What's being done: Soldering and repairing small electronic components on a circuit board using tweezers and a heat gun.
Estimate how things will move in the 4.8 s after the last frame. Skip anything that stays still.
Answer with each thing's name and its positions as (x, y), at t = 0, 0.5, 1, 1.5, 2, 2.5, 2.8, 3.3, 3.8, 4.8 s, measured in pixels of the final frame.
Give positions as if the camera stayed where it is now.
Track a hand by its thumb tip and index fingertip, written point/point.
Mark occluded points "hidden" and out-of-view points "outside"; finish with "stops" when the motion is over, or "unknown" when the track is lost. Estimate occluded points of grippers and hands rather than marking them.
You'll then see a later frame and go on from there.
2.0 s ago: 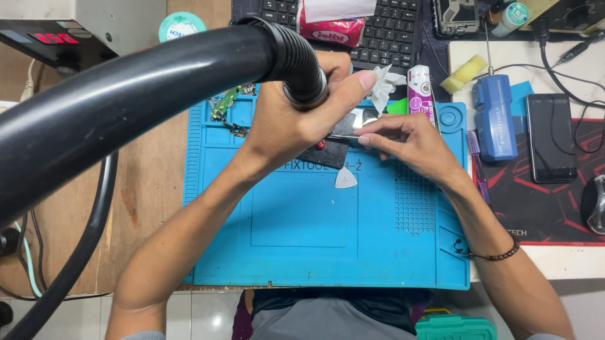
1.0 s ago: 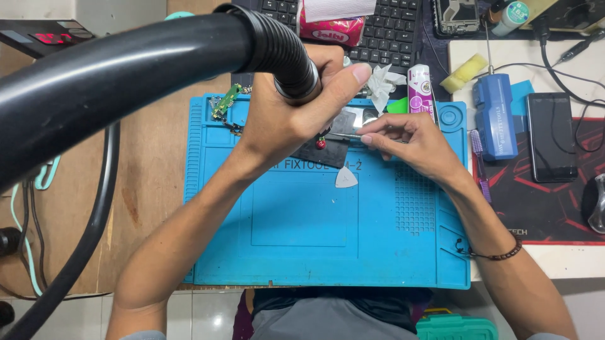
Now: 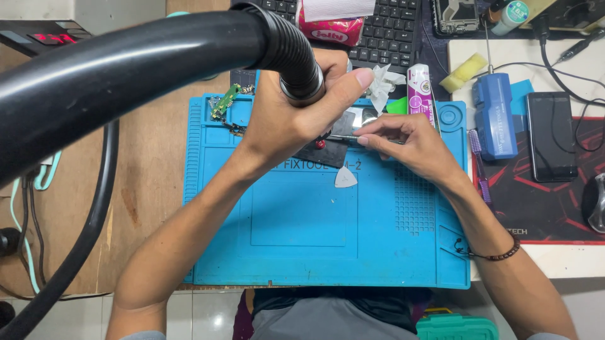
dark metal tweezers: (357, 139) (356, 139) (356, 139) (357, 137) (357, 137) (357, 137) (360, 134) (399, 105) (383, 116) (374, 126)
right hand: (359, 140)/(353, 135) (359, 141)/(353, 136) (360, 141)/(352, 135) (361, 139)/(354, 133) (360, 140)/(353, 132) (360, 138)/(354, 131) (363, 136)/(357, 131) (397, 123)/(385, 96) (376, 117)/(372, 112) (362, 127)/(368, 126)

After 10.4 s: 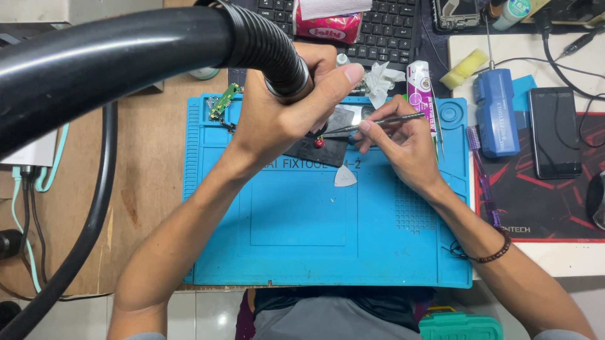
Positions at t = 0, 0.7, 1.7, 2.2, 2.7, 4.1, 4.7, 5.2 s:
black heat gun with hose: (289, 84) (290, 85) (260, 63) (217, 58) (215, 58) (219, 59) (250, 54) (251, 51)
left hand: (361, 69)/(304, 109) (361, 68)/(304, 109) (334, 46)/(284, 96) (268, 4)/(237, 69) (271, 4)/(235, 66) (273, 7)/(238, 64) (299, 12)/(268, 58) (297, 14)/(266, 60)

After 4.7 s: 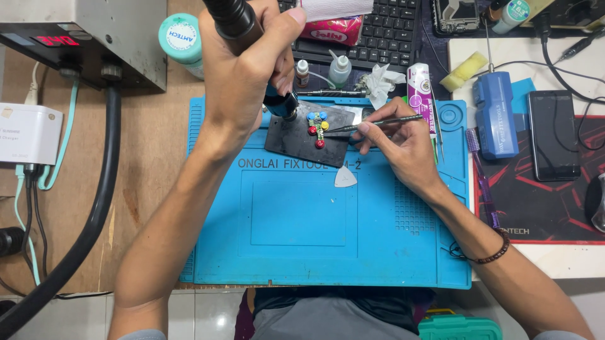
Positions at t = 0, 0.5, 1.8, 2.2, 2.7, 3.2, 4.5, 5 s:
black heat gun with hose: (253, 55) (254, 52) (255, 55) (256, 53) (259, 53) (261, 60) (1, 153) outside
dark metal tweezers: (371, 125) (371, 124) (370, 125) (370, 124) (371, 123) (376, 123) (12, 186) outside
left hand: (302, 14)/(271, 59) (300, 16)/(269, 61) (303, 16)/(274, 63) (305, 16)/(274, 69) (306, 18)/(273, 68) (312, 29)/(277, 78) (22, 206)/outside outside
right hand: (361, 126)/(366, 127) (360, 126)/(366, 126) (360, 127)/(366, 126) (361, 126)/(366, 126) (361, 126)/(367, 125) (367, 124)/(373, 123) (79, 238)/(23, 233) outside

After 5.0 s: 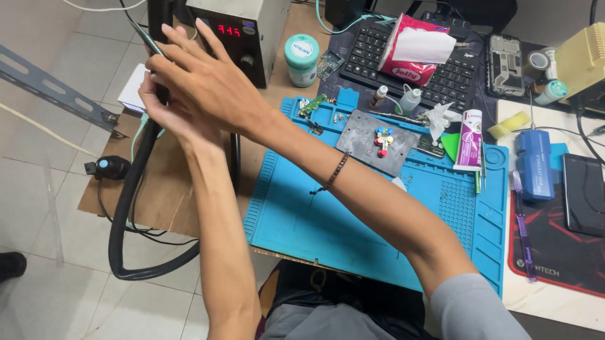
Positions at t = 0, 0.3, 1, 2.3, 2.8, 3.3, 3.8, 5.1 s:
black heat gun with hose: (161, 52) (172, 37) (174, 41) (174, 46) (183, 45) (180, 44) (180, 45) (190, 49)
dark metal tweezers: (154, 45) (166, 38) (174, 44) (253, 198) (275, 201) (275, 193) (274, 193) (317, 182)
left hand: (152, 72)/(172, 35) (167, 63)/(179, 40) (166, 68)/(184, 67) (178, 115)/(170, 98) (198, 149)/(198, 128) (211, 235)/(209, 226) (197, 243)/(202, 237) (238, 150)/(229, 154)
right hand: (166, 76)/(157, 67) (172, 59)/(172, 54) (176, 67)/(178, 57) (264, 248)/(254, 210) (278, 227)/(264, 210) (274, 223)/(284, 205) (271, 224)/(279, 205) (298, 194)/(296, 190)

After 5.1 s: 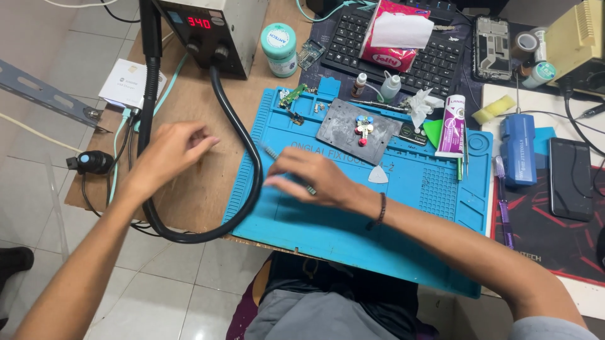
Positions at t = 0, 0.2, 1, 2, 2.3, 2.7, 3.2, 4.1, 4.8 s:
dark metal tweezers: (288, 170) (360, 150) (453, 117) (440, 110) stops
small clear squeeze bottle: (390, 87) (390, 87) (390, 87) (390, 87) (397, 91) (409, 76) (394, 79) (398, 83) (393, 116)
crumpled white tissue: (421, 106) (421, 106) (421, 106) (421, 106) (427, 97) (433, 95) (465, 99) (431, 110) (426, 109)
left hand: (215, 140)/(207, 145) (269, 127)/(259, 131) (386, 53)/(378, 59) (405, 89)/(390, 74) (398, 92)/(400, 82) (412, 77)/(417, 65) (400, 72)/(410, 59) (408, 73)/(421, 61) (423, 115)/(427, 110)
right hand: (269, 183)/(269, 178) (337, 128)/(323, 135) (430, 119)/(427, 103) (431, 109)/(437, 95) (421, 101)/(439, 84) (448, 91)/(454, 89) (502, 83)/(478, 77) (437, 98)/(440, 100) (432, 104)/(432, 105)

